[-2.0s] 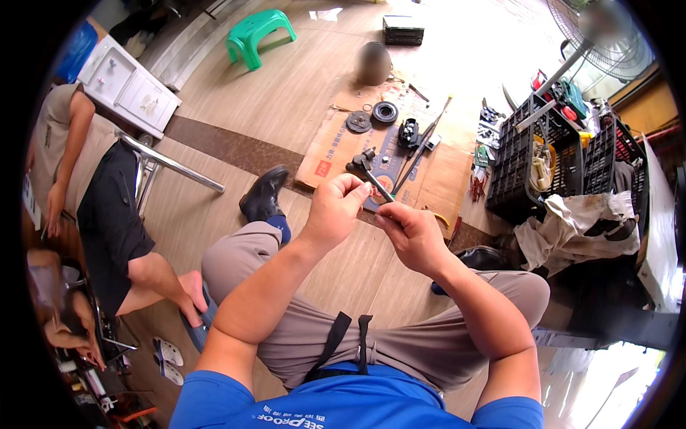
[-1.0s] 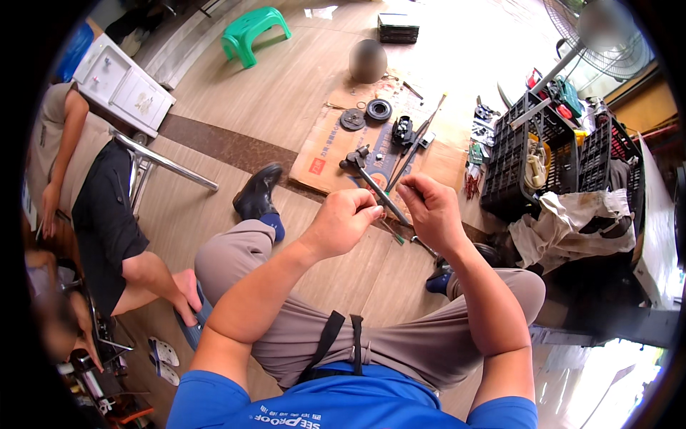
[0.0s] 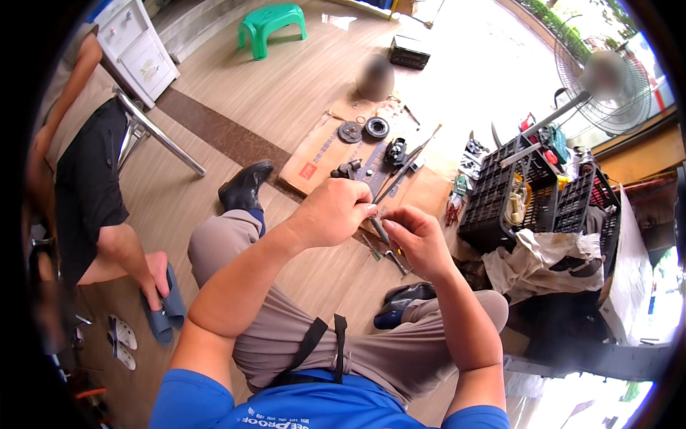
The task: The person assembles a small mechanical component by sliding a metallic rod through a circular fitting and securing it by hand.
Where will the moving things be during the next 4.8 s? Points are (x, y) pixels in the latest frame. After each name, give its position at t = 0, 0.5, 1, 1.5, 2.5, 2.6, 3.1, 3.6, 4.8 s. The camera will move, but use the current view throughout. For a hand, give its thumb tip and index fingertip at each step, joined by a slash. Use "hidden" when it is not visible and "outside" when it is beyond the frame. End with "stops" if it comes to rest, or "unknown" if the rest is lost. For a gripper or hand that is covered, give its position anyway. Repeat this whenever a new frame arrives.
small copper-wound ring fitting: (376, 212) (356, 210) (365, 211) (365, 212) (372, 226) (371, 221) (360, 205) (363, 212) (367, 215)
thin metal wire: (374, 214) (365, 216) (369, 218) (369, 219) (379, 222) (376, 218) (363, 222) (368, 224) hidden
left hand: (372, 208)/(365, 210) (351, 206)/(352, 213) (360, 204)/(362, 211) (361, 205)/(363, 212) (369, 224)/(366, 231) (367, 218)/(367, 225) (358, 200)/(359, 208) (359, 206)/(357, 214) (364, 208)/(360, 217)
right hand: (386, 224)/(379, 217) (370, 224)/(371, 219) (373, 226)/(373, 222) (375, 226)/(376, 224) (382, 214)/(384, 213) (380, 216)/(381, 215) (371, 233)/(372, 231) (376, 230)/(377, 228) (383, 215)/(377, 201)

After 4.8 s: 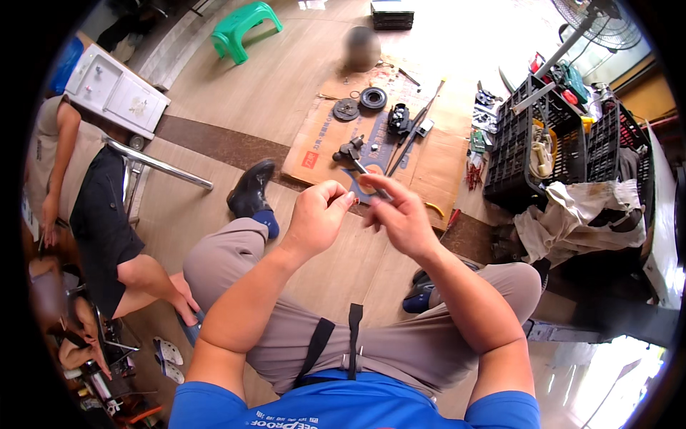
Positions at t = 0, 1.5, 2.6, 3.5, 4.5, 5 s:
small copper-wound ring fitting: (355, 199) (358, 211) (353, 201) (359, 216) (362, 220) (344, 194)
left hand: (349, 193)/(348, 203) (355, 207)/(351, 213) (347, 195)/(348, 204) (356, 213)/(354, 220) (358, 215)/(358, 221) (340, 190)/(344, 198)
right hand: (374, 197)/(366, 181) (366, 207)/(369, 207) (360, 215)/(363, 211) (368, 201)/(372, 199) (369, 201)/(373, 201) (360, 214)/(360, 212)

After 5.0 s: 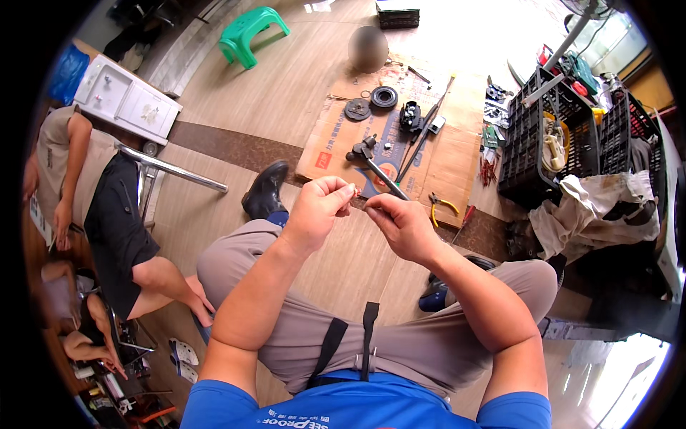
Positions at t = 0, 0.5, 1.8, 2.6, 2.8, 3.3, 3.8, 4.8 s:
small copper-wound ring fitting: (356, 192) (363, 201) (363, 197) (369, 207) (371, 209) (366, 201) (360, 197) (359, 195)
left hand: (352, 188)/(355, 196) (358, 195)/(357, 204) (359, 192)/(362, 201) (365, 202)/(363, 211) (367, 205)/(365, 212) (360, 195)/(363, 204) (355, 189)/(359, 198) (353, 190)/(356, 198)
right hand: (372, 211)/(372, 209) (372, 216)/(371, 211) (370, 209)/(365, 196) (377, 205)/(380, 204) (378, 204)/(380, 203) (376, 203)/(379, 203) (370, 217)/(369, 208) (375, 205)/(372, 213)

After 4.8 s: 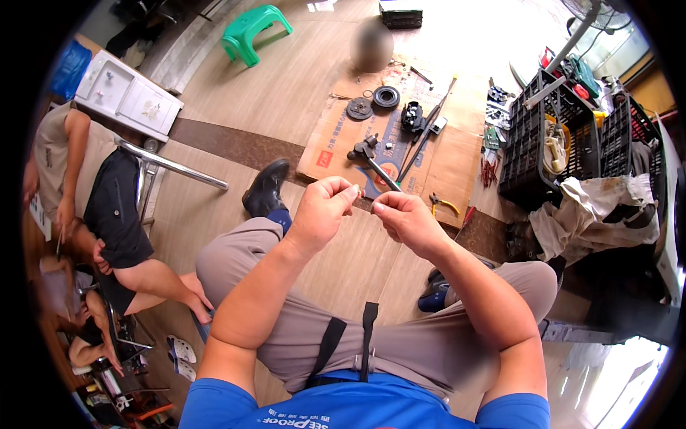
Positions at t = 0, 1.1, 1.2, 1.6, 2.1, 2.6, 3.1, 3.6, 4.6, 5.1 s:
small copper-wound ring fitting: (361, 193) (369, 203) (372, 206) (367, 201) (363, 199) (374, 211) (358, 193) (374, 213) (358, 193) (360, 196)
left hand: (355, 188)/(358, 197) (365, 198)/(362, 206) (367, 202)/(364, 209) (361, 195)/(364, 203) (358, 193)/(359, 202) (369, 207)/(367, 214) (352, 188)/(356, 196) (370, 209)/(366, 216) (354, 187)/(355, 197) (356, 189)/(356, 199)
right hand: (377, 204)/(373, 212) (377, 202)/(380, 203) (379, 200)/(381, 199) (375, 202)/(378, 203) (368, 216)/(370, 210) (382, 195)/(384, 195) (367, 220)/(364, 214) (385, 194)/(386, 194) (391, 193)/(383, 173) (364, 211)/(365, 213)

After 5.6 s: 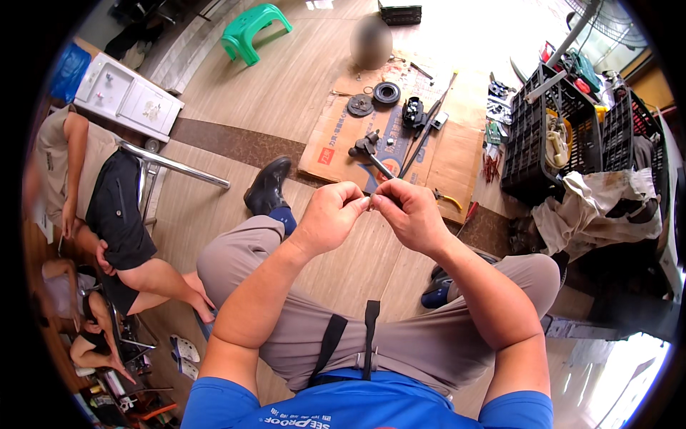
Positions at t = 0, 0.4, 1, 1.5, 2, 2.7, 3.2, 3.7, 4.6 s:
small copper-wound ring fitting: (370, 205) (369, 202) (367, 199) (361, 191) (369, 204) (355, 186) (362, 191) (370, 199) (364, 193)
left hand: (367, 200)/(364, 206) (364, 198)/(366, 206) (363, 196)/(361, 204) (356, 186)/(359, 195) (365, 199)/(364, 207) (350, 183)/(353, 191) (356, 183)/(357, 193) (366, 196)/(362, 204) (358, 188)/(358, 197)
right hand: (376, 200)/(379, 200) (376, 199)/(381, 199) (373, 204)/(375, 202) (377, 201)/(380, 201) (379, 197)/(380, 195) (391, 194)/(385, 193) (368, 204)/(364, 202) (378, 199)/(381, 199) (371, 213)/(373, 212)

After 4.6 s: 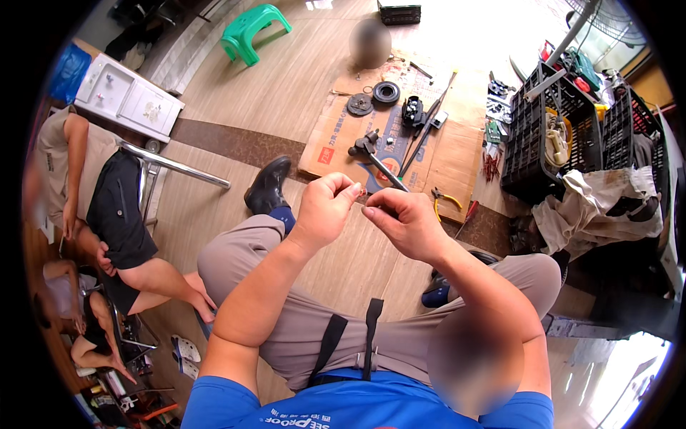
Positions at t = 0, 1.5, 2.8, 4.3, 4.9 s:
small copper-wound ring fitting: (362, 192) (363, 193) (376, 209) (362, 192) (374, 203)
thin metal wire: (364, 205) (365, 199) (378, 197) (363, 204) (378, 193)
left hand: (357, 186)/(356, 196) (359, 185)/(359, 195) (372, 202)/(369, 210) (358, 184)/(361, 192) (371, 200)/(369, 204)
right hand: (369, 212)/(371, 210) (367, 204)/(367, 204) (380, 191)/(386, 192) (366, 213)/(372, 212) (382, 191)/(386, 190)

